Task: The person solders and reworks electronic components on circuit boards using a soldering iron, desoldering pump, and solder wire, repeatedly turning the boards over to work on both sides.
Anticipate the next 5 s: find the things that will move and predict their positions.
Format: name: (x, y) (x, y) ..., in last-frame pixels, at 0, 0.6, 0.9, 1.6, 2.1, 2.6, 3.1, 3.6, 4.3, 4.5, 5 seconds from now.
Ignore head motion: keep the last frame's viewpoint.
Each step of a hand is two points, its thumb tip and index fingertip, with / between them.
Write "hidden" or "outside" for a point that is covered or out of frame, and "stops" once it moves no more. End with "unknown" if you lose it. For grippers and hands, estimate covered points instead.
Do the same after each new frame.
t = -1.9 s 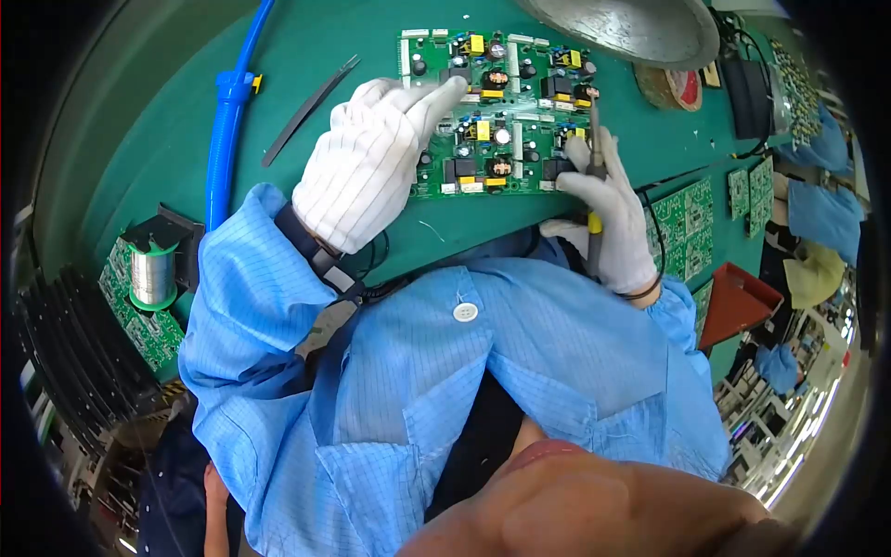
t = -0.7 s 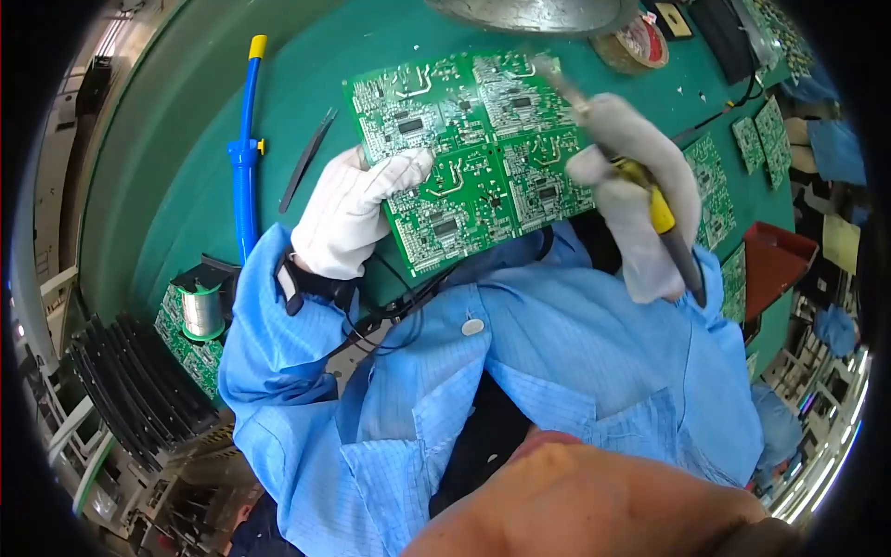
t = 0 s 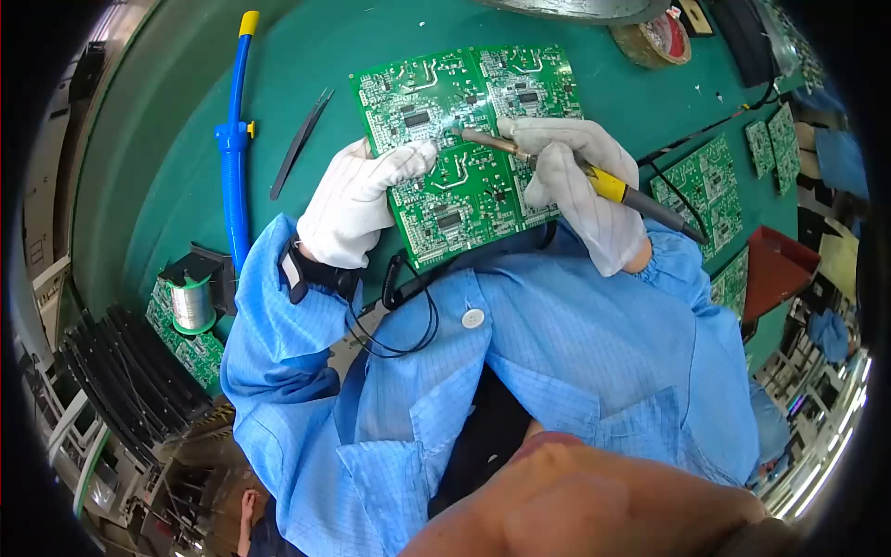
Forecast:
green four-section circuit board panel: (484, 143) (485, 143) (486, 143) (485, 144) (475, 137) (486, 131) (481, 119) (484, 111) stops
soldering iron with yellow and black handle: (585, 175) (576, 190) (579, 186) (589, 170) (560, 210) (554, 212) (563, 182) (564, 144) (559, 144) (553, 155) (604, 144)
thin solder wire strand: hidden hidden hidden hidden hidden hidden (285, 280) (276, 197) (287, 185) (288, 186) (276, 192)
left hand: (413, 159)/(425, 171) (413, 177)/(420, 167) (416, 188)/(425, 170) (414, 169)/(424, 172) (410, 190)/(417, 152) (369, 168)/(423, 119) (419, 259)/(413, 239) (400, 118)/(393, 105) (411, 121)/(414, 106) (416, 121)/(417, 113) (395, 117)/(393, 106)
right hand: (540, 159)/(520, 129) (524, 171)/(511, 158) (529, 165)/(512, 151) (545, 157)/(522, 136) (524, 253)/(512, 197) (541, 225)/(510, 191) (530, 206)/(500, 153) (513, 122)/(501, 109) (510, 126)/(495, 111) (505, 140)/(491, 121) (555, 117)/(541, 89)

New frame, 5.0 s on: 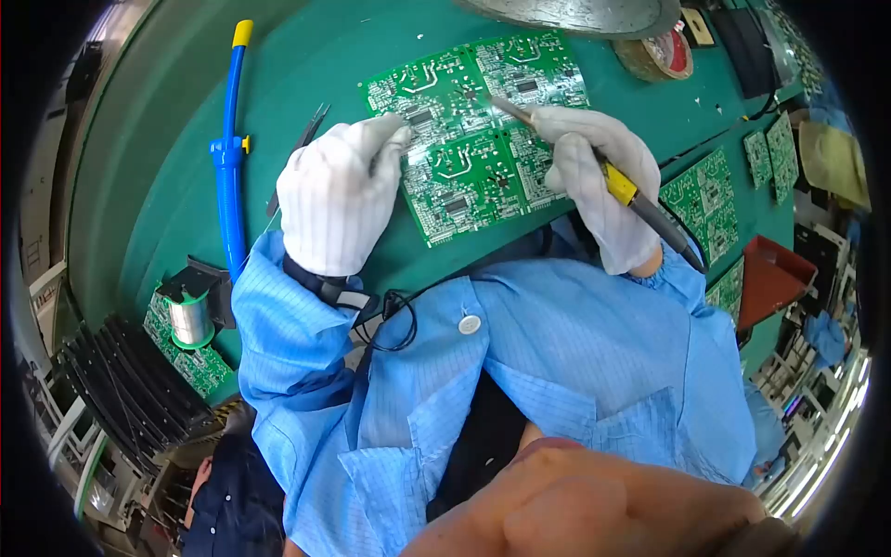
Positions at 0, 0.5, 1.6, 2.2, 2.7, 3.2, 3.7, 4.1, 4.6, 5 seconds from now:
green four-section circuit board panel: (484, 131) (492, 132) (443, 172) (444, 172) (455, 157) (456, 156) (456, 156) (452, 167) (455, 169) (432, 122)
soldering iron with yellow and black handle: (604, 171) (657, 154) (604, 166) (647, 181) (660, 178) (670, 164) (667, 170) (660, 171) (638, 193) (594, 153)
thin solder wire strand: (273, 219) (279, 224) (260, 221) (292, 205) (321, 191) (324, 186) (328, 183) (332, 195) (336, 207) hidden
left hand: (392, 138)/(390, 126) (378, 149)/(385, 151) (403, 157)/(403, 142) (422, 173)/(413, 165) (468, 151)/(459, 146) (464, 150)/(457, 144) (466, 151)/(456, 146) (421, 151)/(409, 150) (319, 220)/(316, 222) (344, 180)/(346, 187)
right hand: (556, 143)/(543, 113) (652, 126)/(615, 88) (566, 147)/(533, 125) (631, 144)/(594, 137) (635, 141)/(607, 129) (658, 120)/(631, 101) (651, 132)/(623, 111) (655, 141)/(620, 107) (608, 172)/(598, 144) (552, 143)/(543, 93)

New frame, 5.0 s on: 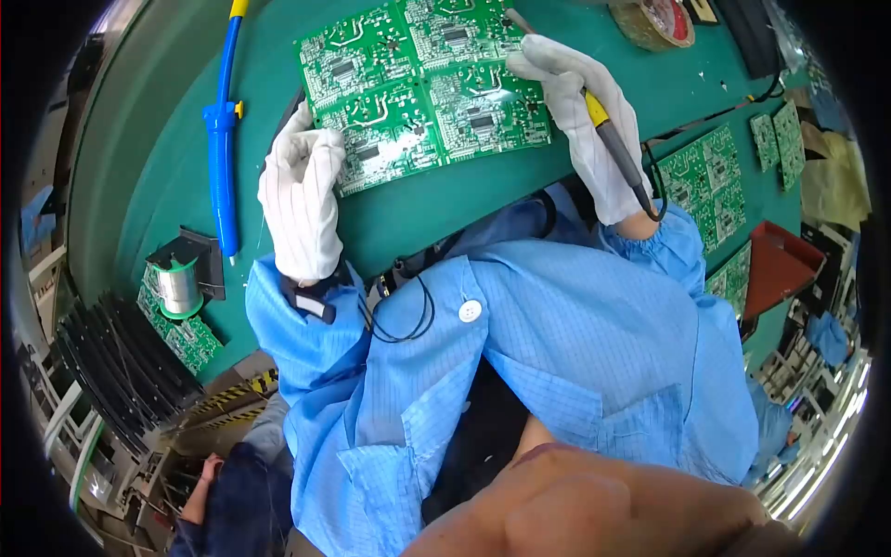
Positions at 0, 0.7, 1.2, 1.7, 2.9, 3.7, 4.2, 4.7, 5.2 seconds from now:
soldering iron with yellow and black handle: (590, 100) (631, 156) (619, 150) (631, 145) (687, 147) (679, 152) (626, 148) (521, 161) (716, 136)
thin solder wire strand: hidden hidden (255, 255) hidden hidden hidden (231, 303) (226, 302) (262, 251)
left hand: (330, 133)/(335, 145) (344, 143)/(339, 139) (335, 147)/(316, 118) (312, 156)/(322, 143) (332, 146)/(331, 144) (326, 146)/(325, 134) (301, 161)/(317, 161) (307, 168)/(315, 155) (330, 168)/(336, 177)
right hand: (544, 87)/(535, 43) (604, 138)/(570, 98) (591, 129)/(566, 85) (609, 123)/(578, 78) (678, 111)/(647, 79) (665, 120)/(637, 83) (607, 115)/(573, 85) (484, 144)/(463, 111) (684, 86)/(660, 67)

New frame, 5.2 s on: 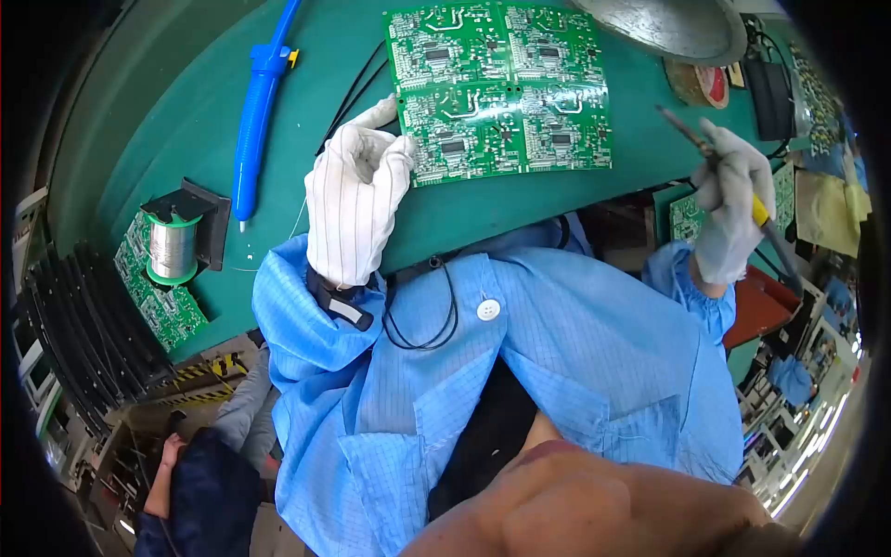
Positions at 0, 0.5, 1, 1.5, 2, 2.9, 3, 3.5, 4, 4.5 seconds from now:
soldering iron with yellow and black handle: (746, 195) (737, 150) (646, 140) (604, 129) (601, 129) (603, 131) (602, 131) (657, 141) (760, 175) (759, 229)
thin solder wire strand: (299, 219) (330, 193) (338, 146) (337, 150) (338, 149) (338, 149) (338, 150) (337, 150) hidden hidden
left hand: (403, 143)/(398, 155) (458, 125)/(434, 125) (440, 142)/(432, 151) (444, 153)/(435, 153) (445, 154)/(434, 157) (445, 153)/(436, 155) (446, 153)/(438, 155) (446, 148)/(437, 150) (446, 147)/(427, 166) (458, 149)/(445, 162)
right hand: (733, 152)/(713, 130) (723, 121)/(722, 96) (593, 111)/(570, 90) (533, 111)/(521, 104) (529, 116)/(519, 105) (532, 112)/(522, 110) (530, 110)/(522, 112) (582, 122)/(573, 108) (751, 136)/(758, 114) (726, 165)/(734, 161)

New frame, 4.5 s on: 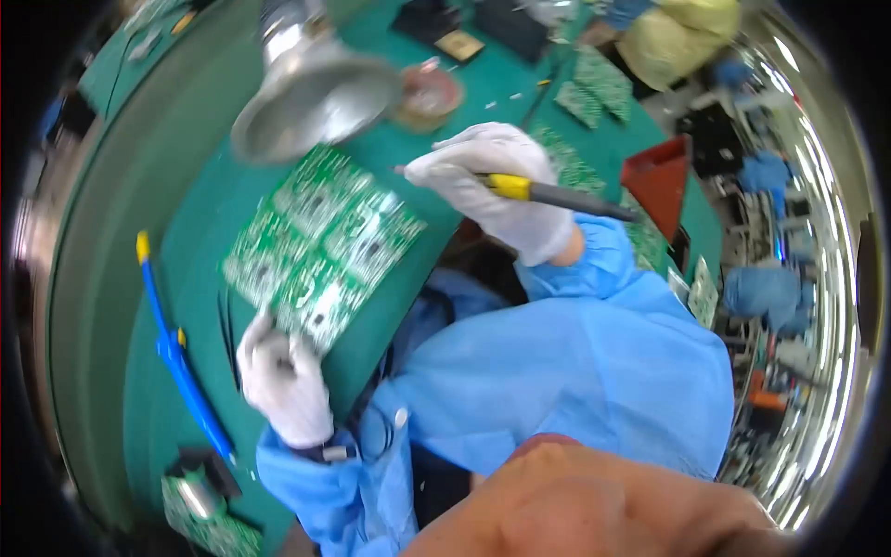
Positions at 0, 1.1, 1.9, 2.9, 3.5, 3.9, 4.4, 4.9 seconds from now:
soldering iron with yellow and black handle: (504, 185) (315, 253) (305, 254) (317, 246) (318, 250) (334, 233) (482, 135) (497, 160)
right hand: (425, 184)/(425, 175) (292, 295)/(293, 295) (291, 314)/(285, 300) (313, 290)/(283, 295) (306, 297)/(292, 294) (315, 277)/(294, 279) (449, 133)/(442, 111) (423, 159)/(410, 168)

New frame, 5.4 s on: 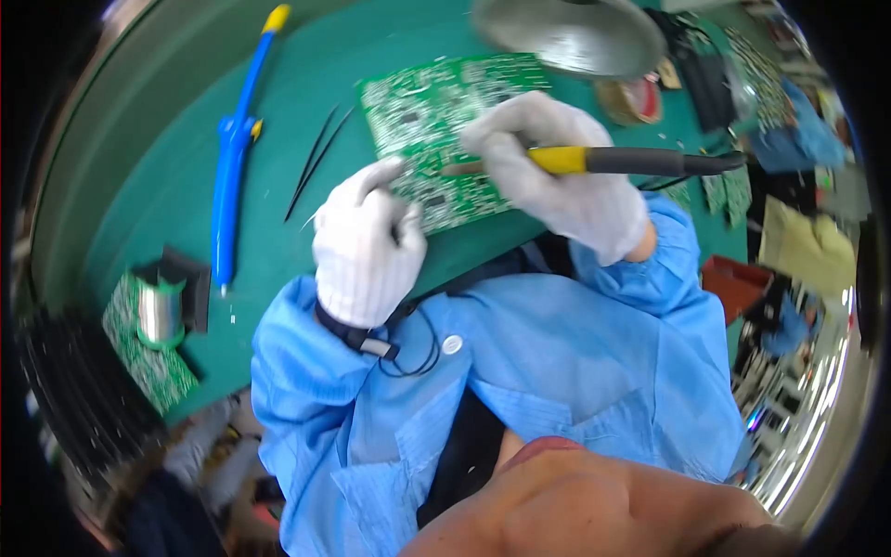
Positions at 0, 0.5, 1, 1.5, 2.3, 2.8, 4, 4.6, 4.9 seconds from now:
soldering iron with yellow and black handle: (564, 160) (523, 142) (515, 138) (537, 134) (526, 141) (523, 143) (641, 159) (717, 177) (543, 140)
thin solder wire strand: (308, 223) (308, 223) (310, 222) (309, 221) (309, 218) (306, 213) hidden (293, 211) (300, 217)
left hand: (404, 211)/(397, 211) (400, 216)/(396, 219) (406, 217)/(395, 215) (407, 217)/(397, 217) (409, 214)/(398, 212) (409, 210)/(396, 210) (398, 199)/(391, 199) (395, 200)/(380, 199) (403, 214)/(394, 211)
right hand: (484, 143)/(476, 136) (456, 166)/(448, 155) (451, 161)/(451, 156) (465, 159)/(456, 140) (451, 147)/(463, 142) (450, 148)/(466, 145) (581, 139)/(570, 132) (687, 136)/(666, 121) (477, 146)/(464, 141)

